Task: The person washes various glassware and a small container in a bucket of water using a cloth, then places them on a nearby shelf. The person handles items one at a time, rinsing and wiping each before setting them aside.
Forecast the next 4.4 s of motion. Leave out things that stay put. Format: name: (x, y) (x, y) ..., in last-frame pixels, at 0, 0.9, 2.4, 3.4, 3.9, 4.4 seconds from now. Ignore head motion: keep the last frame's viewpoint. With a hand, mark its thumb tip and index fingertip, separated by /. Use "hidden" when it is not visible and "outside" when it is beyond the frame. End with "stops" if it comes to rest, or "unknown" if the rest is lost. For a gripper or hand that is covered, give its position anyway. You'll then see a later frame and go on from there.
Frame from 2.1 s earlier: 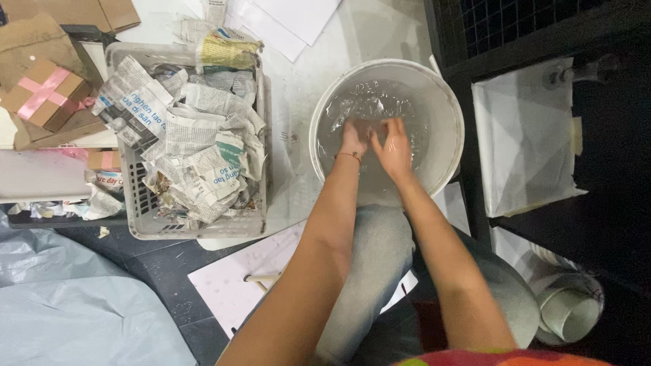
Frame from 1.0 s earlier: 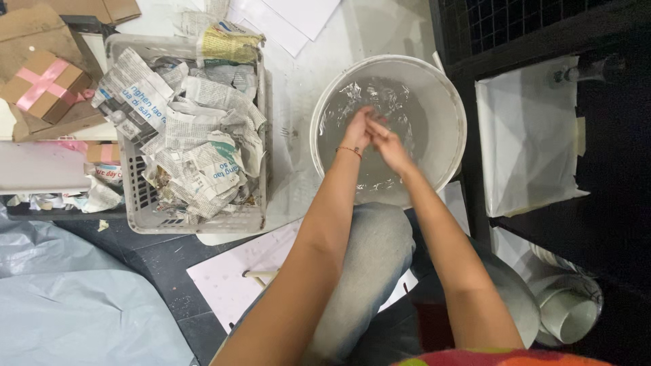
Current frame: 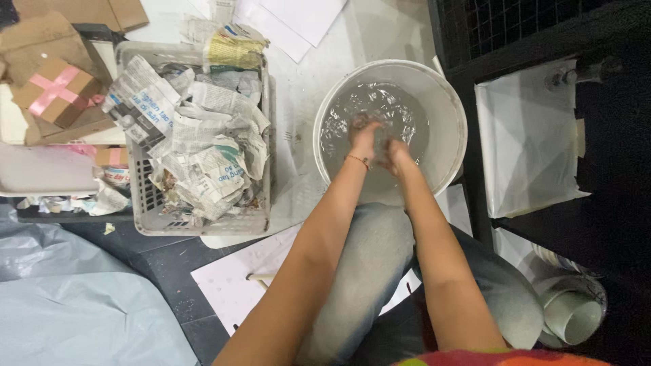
slim clear drinking glass: (376, 140) (404, 132) hidden hidden hidden (404, 149)
maroon cloth: (425, 327) (425, 327) (453, 162) (377, 147) (391, 145) (421, 140)
left hand: (381, 123)/(371, 114) (416, 146)/(409, 118) (410, 150)/(414, 134) (376, 125)/(394, 118) (387, 138)/(397, 117) (429, 198)/(417, 141)
right hand: (386, 134)/(378, 139) (417, 159)/(416, 147) (572, 172)/(582, 172) (398, 197)/(431, 143) (398, 145)/(421, 122) (400, 151)/(433, 119)

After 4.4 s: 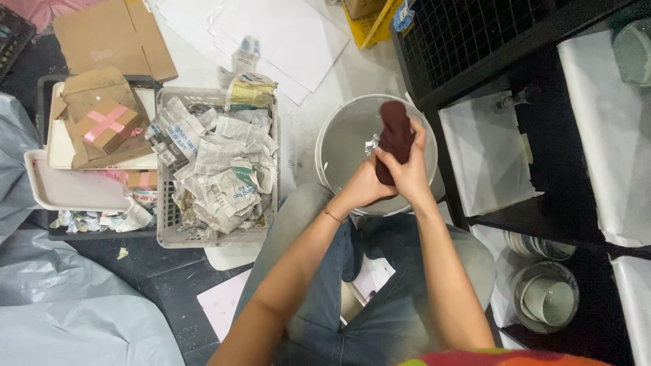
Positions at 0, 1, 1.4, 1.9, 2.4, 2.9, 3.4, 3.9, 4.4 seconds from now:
slim clear drinking glass: (380, 150) (375, 156) (373, 158) (368, 165) (362, 172) (371, 160) (368, 195) (371, 157) (370, 156)
maroon cloth: (393, 142) (402, 163) (408, 152) (376, 169) (359, 155) (398, 160) (382, 185) (396, 176) (395, 176)
left hand: (404, 188)/(391, 148) (397, 172)/(392, 160) (380, 156)/(376, 134) (394, 172)/(372, 142) (369, 148)/(360, 124) (380, 165)/(371, 143) (377, 181)/(381, 163) (361, 148)/(361, 137) (340, 131)/(347, 140)
right hand: (378, 149)/(398, 124) (418, 133)/(428, 120) (439, 131)/(417, 126) (380, 168)/(374, 160) (389, 154)/(394, 153) (415, 164)/(420, 151) (376, 202)/(372, 185) (403, 178)/(394, 162) (413, 178)/(403, 172)

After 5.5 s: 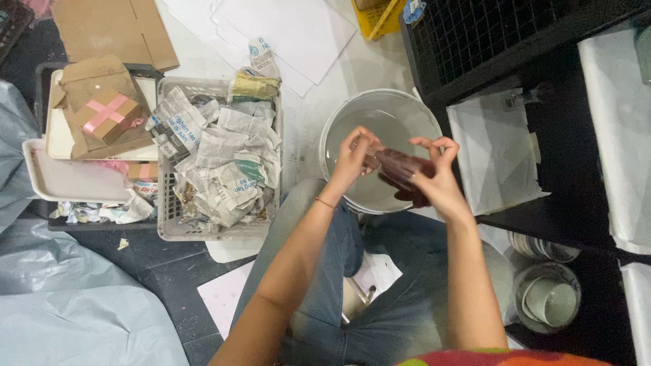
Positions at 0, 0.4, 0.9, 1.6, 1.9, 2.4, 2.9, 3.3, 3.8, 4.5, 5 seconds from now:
slim clear drinking glass: (395, 165) (382, 161) (353, 170) (357, 156) (363, 169) (362, 165) (355, 153) (361, 161) (367, 163) (376, 172) (399, 173)
maroon cloth: (405, 174) (390, 169) (350, 171) (356, 157) (364, 170) (364, 165) (447, 164) (387, 163) (385, 165) (400, 176) (445, 167)
left hand: (369, 135)/(372, 143) (361, 135)/(366, 144) (344, 132)/(343, 127) (339, 131)/(343, 138) (352, 137)/(352, 142) (347, 135)/(347, 141) (323, 119)/(338, 133) (344, 120)/(364, 135) (363, 132)/(362, 144) (374, 136)/(373, 151) (420, 186)/(411, 174)
right hand: (408, 173)/(434, 146) (407, 181)/(406, 172) (349, 204)/(357, 174) (379, 182)/(376, 164) (374, 178)/(388, 154) (370, 171)/(381, 153) (492, 163)/(469, 140) (380, 180)/(401, 153) (381, 170)/(388, 153) (394, 175)/(403, 160) (452, 160)/(436, 148)

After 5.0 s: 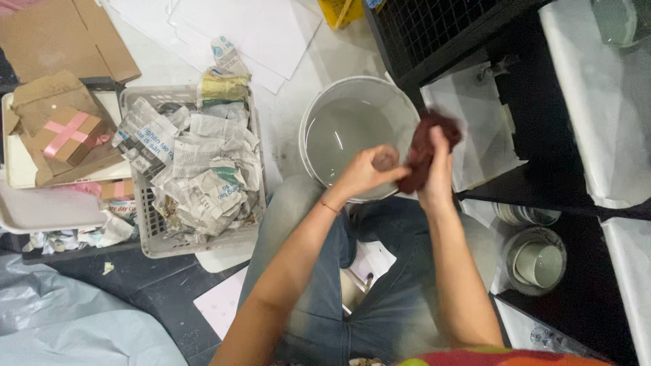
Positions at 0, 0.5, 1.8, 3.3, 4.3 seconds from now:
slim clear drinking glass: (384, 161) (337, 139) (418, 151) (517, 112) (517, 112)
maroon cloth: (427, 147) (394, 142) (421, 175) (490, 180) (445, 295)
left hand: (405, 170)/(395, 159) (335, 128)/(354, 137) (406, 167)/(403, 147) (501, 154)/(508, 141) outside
right hand: (433, 140)/(416, 130) (382, 146)/(395, 130) (408, 176)/(421, 159) (509, 167)/(516, 156) outside/(530, 365)

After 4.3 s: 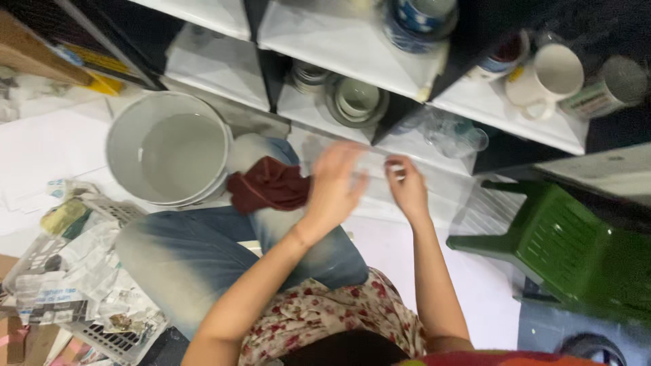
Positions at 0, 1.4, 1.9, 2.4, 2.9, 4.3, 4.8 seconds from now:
wider clear drinking glass: hidden (229, 166) (190, 149) (215, 159) (217, 161) (229, 158) (218, 159)
left hand: (363, 176)/(360, 152) (242, 194)/(221, 151) (177, 145)/(190, 152) (186, 160)/(199, 162) (193, 166)/(203, 163) (224, 163)/(227, 163) (197, 160)/(213, 156)
right hand: (389, 167)/(389, 158) (244, 175)/(250, 169) (188, 127)/(203, 132) (206, 141)/(222, 149) (216, 155)/(216, 143) (220, 152)/(223, 150) (208, 147)/(207, 147)

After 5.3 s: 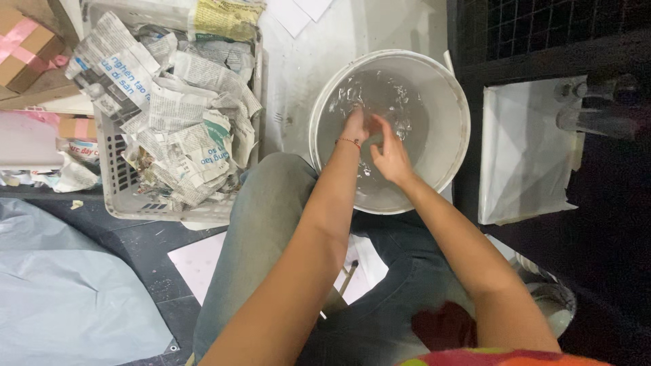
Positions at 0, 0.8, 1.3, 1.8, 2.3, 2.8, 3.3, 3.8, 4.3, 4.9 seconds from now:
maroon cloth: (444, 327) (444, 327) (444, 327) (444, 327) (444, 327) (444, 327) (444, 327) (444, 327) (468, 243) (444, 153)
wider clear drinking glass: (370, 122) (369, 127) (371, 128) (394, 133) (400, 135) (384, 137) (383, 136) (395, 137) (403, 159) (409, 115)
left hand: (360, 98)/(374, 100) (360, 99)/(367, 104) (366, 98)/(369, 100) (394, 126)/(379, 125) (391, 142)/(402, 117) (397, 109)/(399, 126) (394, 112)/(398, 116) (401, 154)/(396, 112) (383, 139)/(387, 130) (377, 71)/(390, 69)
right hand: (376, 147)/(379, 118) (368, 146)/(358, 129) (379, 151)/(370, 133) (409, 116)/(406, 117) (405, 119)/(396, 127) (396, 106)/(393, 121) (395, 127)/(391, 116) (387, 317)/(396, 260) (464, 281)/(522, 288) (440, 180)/(479, 184)

